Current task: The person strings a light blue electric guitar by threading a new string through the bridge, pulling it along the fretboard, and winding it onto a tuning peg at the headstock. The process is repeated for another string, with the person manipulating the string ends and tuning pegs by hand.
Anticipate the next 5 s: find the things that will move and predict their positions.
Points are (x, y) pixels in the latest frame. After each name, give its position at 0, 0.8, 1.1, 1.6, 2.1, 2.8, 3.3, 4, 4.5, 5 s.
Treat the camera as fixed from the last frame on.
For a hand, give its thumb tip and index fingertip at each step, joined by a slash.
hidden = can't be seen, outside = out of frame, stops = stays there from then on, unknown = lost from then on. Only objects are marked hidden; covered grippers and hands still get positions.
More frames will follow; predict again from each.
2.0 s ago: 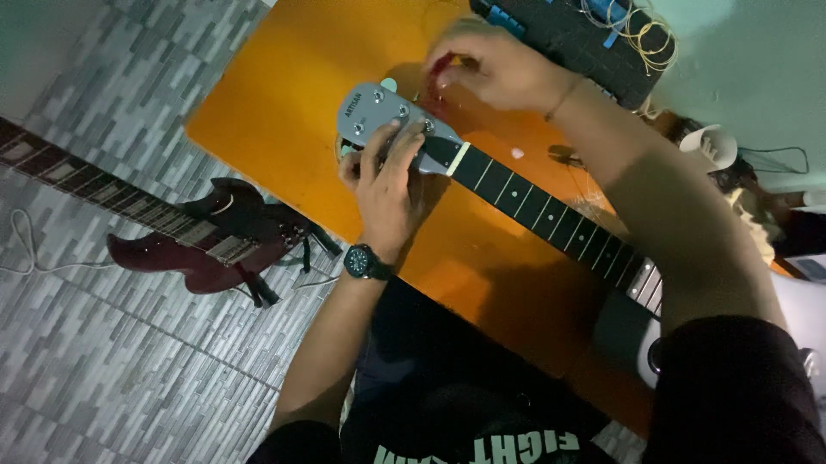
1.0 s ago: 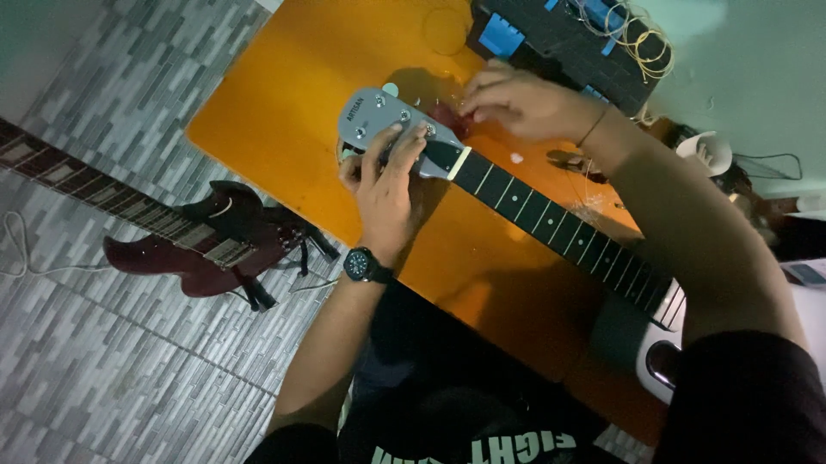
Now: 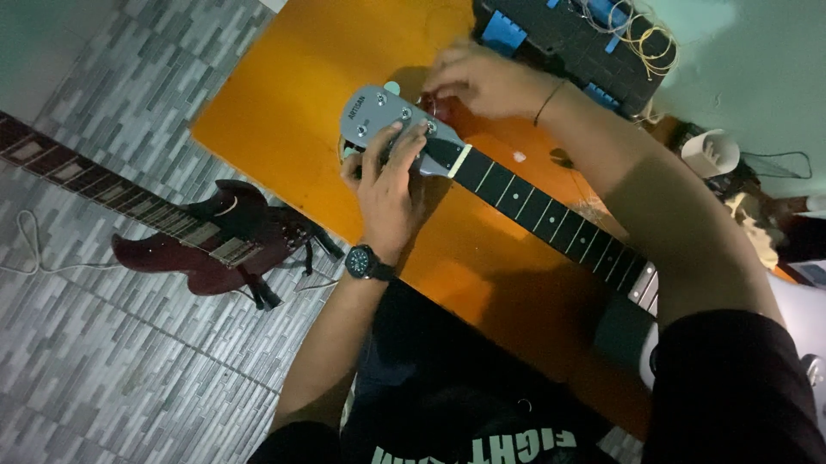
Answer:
red plastic string winder: (438, 106) (438, 92) (452, 117) (449, 111) (435, 101) (444, 104) (437, 101) (453, 117) (444, 97) (439, 99)
right hand: (457, 91)/(426, 91) (443, 87)/(422, 88) (481, 115)/(467, 119) (471, 109)/(465, 118) (437, 82)/(423, 85) (455, 101)/(436, 97) (455, 88)/(432, 90) (491, 114)/(468, 116) (463, 88)/(440, 92) (462, 83)/(437, 88)

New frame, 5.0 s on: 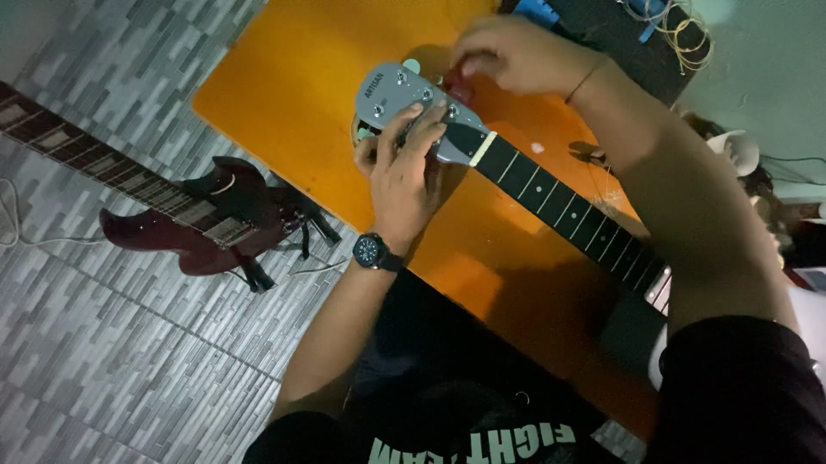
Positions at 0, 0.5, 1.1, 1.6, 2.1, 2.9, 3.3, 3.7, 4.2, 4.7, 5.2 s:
red plastic string winder: (458, 81) (459, 79) (467, 87) (457, 80) (459, 71) (466, 89) (468, 77) (475, 98) (453, 75) (473, 81) (478, 99)
right hand: (484, 65)/(456, 69) (474, 55)/(460, 56) (481, 84)/(468, 89) (468, 58)/(456, 64) (475, 44)/(458, 46) (482, 75)/(458, 79) (487, 50)/(469, 57) (503, 98)/(494, 105) (464, 49)/(450, 53) (497, 55)/(477, 60) (517, 93)/(495, 96)

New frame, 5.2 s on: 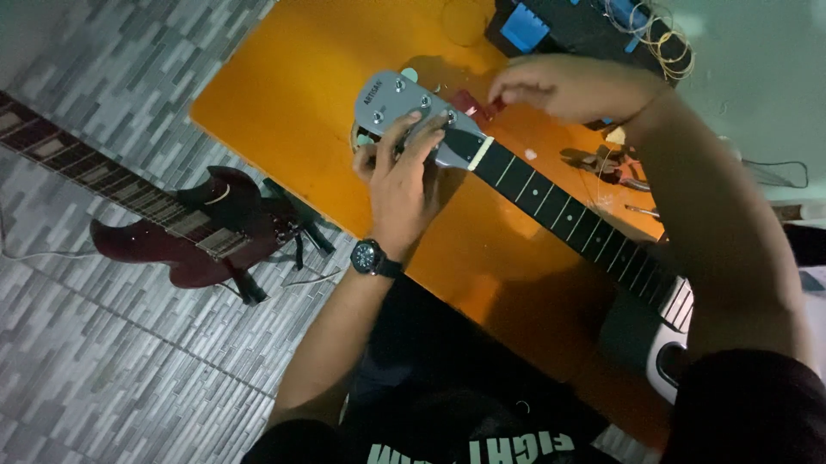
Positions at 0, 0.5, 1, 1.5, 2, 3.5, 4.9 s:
red plastic string winder: (472, 106) (457, 93) (463, 81) (474, 103) (457, 86) (478, 110) hidden
thin piece of guitar string: hidden hidden hidden hidden hidden (466, 109) (439, 114)
left hand: (467, 160)/(441, 132) (461, 156)/(441, 129) (464, 163)/(442, 130) (459, 158)/(440, 128) (461, 159)/(442, 131) (438, 114)/(446, 106) (405, 82)/(429, 71)
right hand: (511, 99)/(489, 102) (469, 82)/(450, 84) (473, 60)/(460, 65) (484, 114)/(477, 110) (457, 70)/(450, 68) (496, 97)/(486, 100) (452, 117)/(455, 115)

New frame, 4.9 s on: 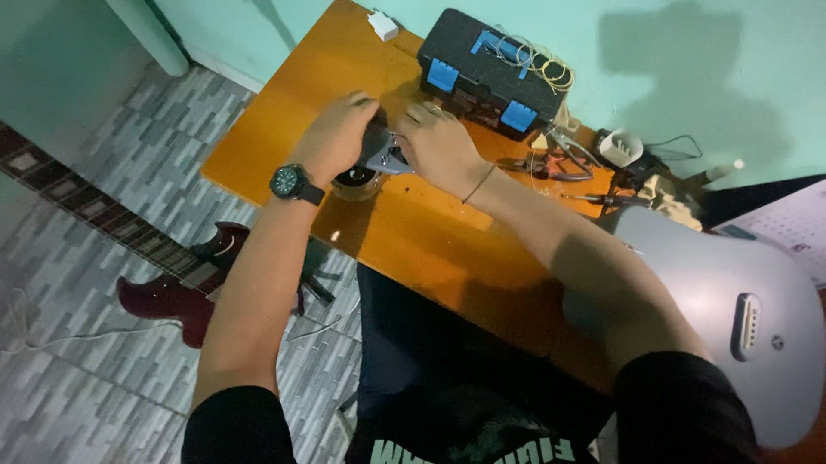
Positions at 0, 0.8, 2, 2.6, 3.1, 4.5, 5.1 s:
thin piece of guitar string: (391, 137) (405, 140) (510, 201) (601, 300) (680, 387) (671, 386) (652, 368)
left hand: (363, 117)/(379, 108) (382, 133)/(394, 123) (482, 197)/(485, 170) (685, 321)/(689, 329) (664, 331)/(660, 346) (635, 368)/(634, 373) (623, 344)/(616, 353)
right hand: (402, 137)/(404, 136) (424, 147)/(416, 148) (541, 224)/(529, 210) (619, 447)/(615, 450) (692, 405)/(668, 400) (710, 403)/(692, 405) (727, 397)/(688, 363)

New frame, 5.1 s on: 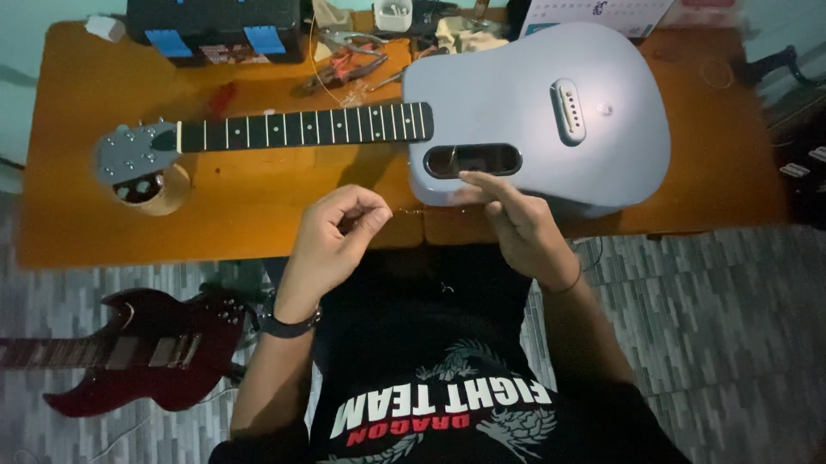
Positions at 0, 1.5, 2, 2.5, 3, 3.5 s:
red plastic string winder: (221, 101) (221, 101) (221, 101) (221, 101) (234, 120) (247, 92)
thin piece of guitar string: (419, 211) (283, 125) (202, 194) (212, 216) (226, 226) (223, 226)
left hand: (387, 206)/(388, 217) (264, 156)/(255, 152) (170, 199)/(164, 205) (179, 223)/(179, 226) (178, 238)/(190, 238) (175, 232)/(189, 229)
right hand: (489, 198)/(460, 187) (381, 61)/(379, 61) (347, 60)/(366, 47) (278, 86)/(264, 75) (249, 98)/(235, 98) (265, 86)/(254, 81)

